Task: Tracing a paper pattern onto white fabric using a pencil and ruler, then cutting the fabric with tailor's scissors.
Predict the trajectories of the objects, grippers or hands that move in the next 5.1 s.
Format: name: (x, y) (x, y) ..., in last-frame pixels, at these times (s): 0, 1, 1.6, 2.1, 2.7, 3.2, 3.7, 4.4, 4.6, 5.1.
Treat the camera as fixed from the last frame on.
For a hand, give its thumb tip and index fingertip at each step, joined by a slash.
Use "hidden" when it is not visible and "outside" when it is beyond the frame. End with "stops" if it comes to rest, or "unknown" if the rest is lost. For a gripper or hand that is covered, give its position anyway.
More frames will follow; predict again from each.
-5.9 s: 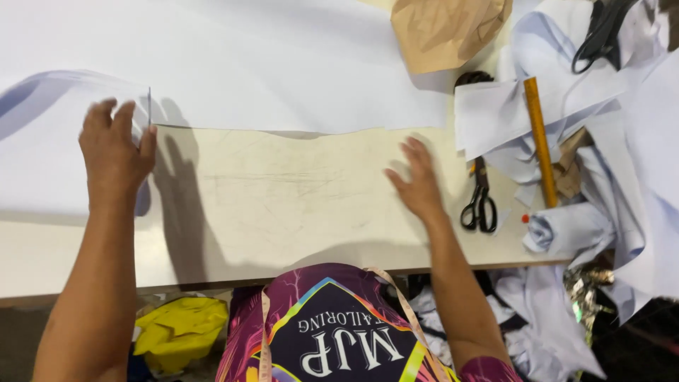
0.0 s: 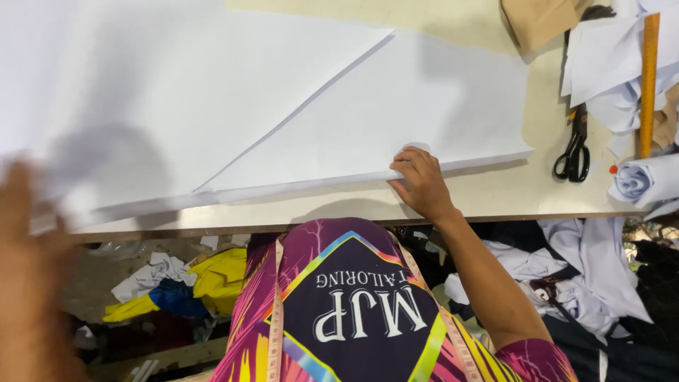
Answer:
black tailor's scissors: (576, 138) (576, 138) (576, 138) (575, 140) (495, 207) (319, 264) (277, 219) (272, 197) (265, 180) (250, 134)
large white fabric sheet: (223, 117) (273, 115) (294, 96) (294, 96) (207, 89) (207, 101) (206, 112) (204, 114) (205, 111) (190, 105)
right hand: (390, 178)/(394, 169) (373, 140)/(400, 103) (546, 149)/(566, 132) (563, 164)/(591, 144) (473, 237)/(462, 223) (321, 308)/(321, 294) (268, 265)/(281, 239) (260, 240)/(273, 229) (257, 218)/(266, 216) (241, 169)/(249, 177)

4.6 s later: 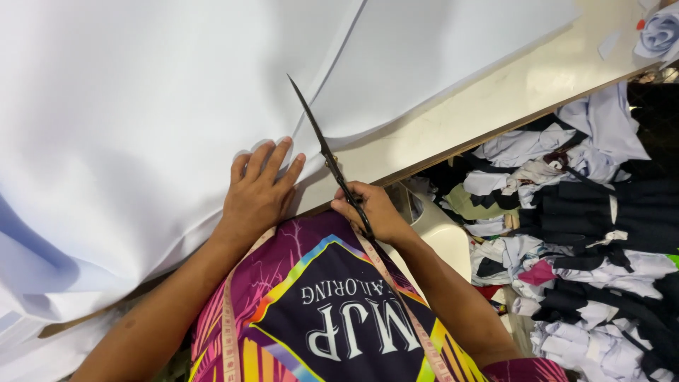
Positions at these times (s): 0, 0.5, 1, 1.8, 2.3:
black tailor's scissors: (331, 162) (309, 120) (294, 83) (272, 31) (378, 151)
large white fabric sheet: (217, 101) (193, 98) (179, 92) (127, 81) outside
left hand: (298, 178)/(304, 155) (294, 182)/(302, 156) (294, 182)/(301, 156) (288, 178)/(297, 153) (95, 103)/(76, 69)
right hand: (334, 203)/(337, 197) (311, 163)/(315, 165) (301, 125)/(309, 139) (271, 68)/(280, 91) (365, 201)/(373, 173)

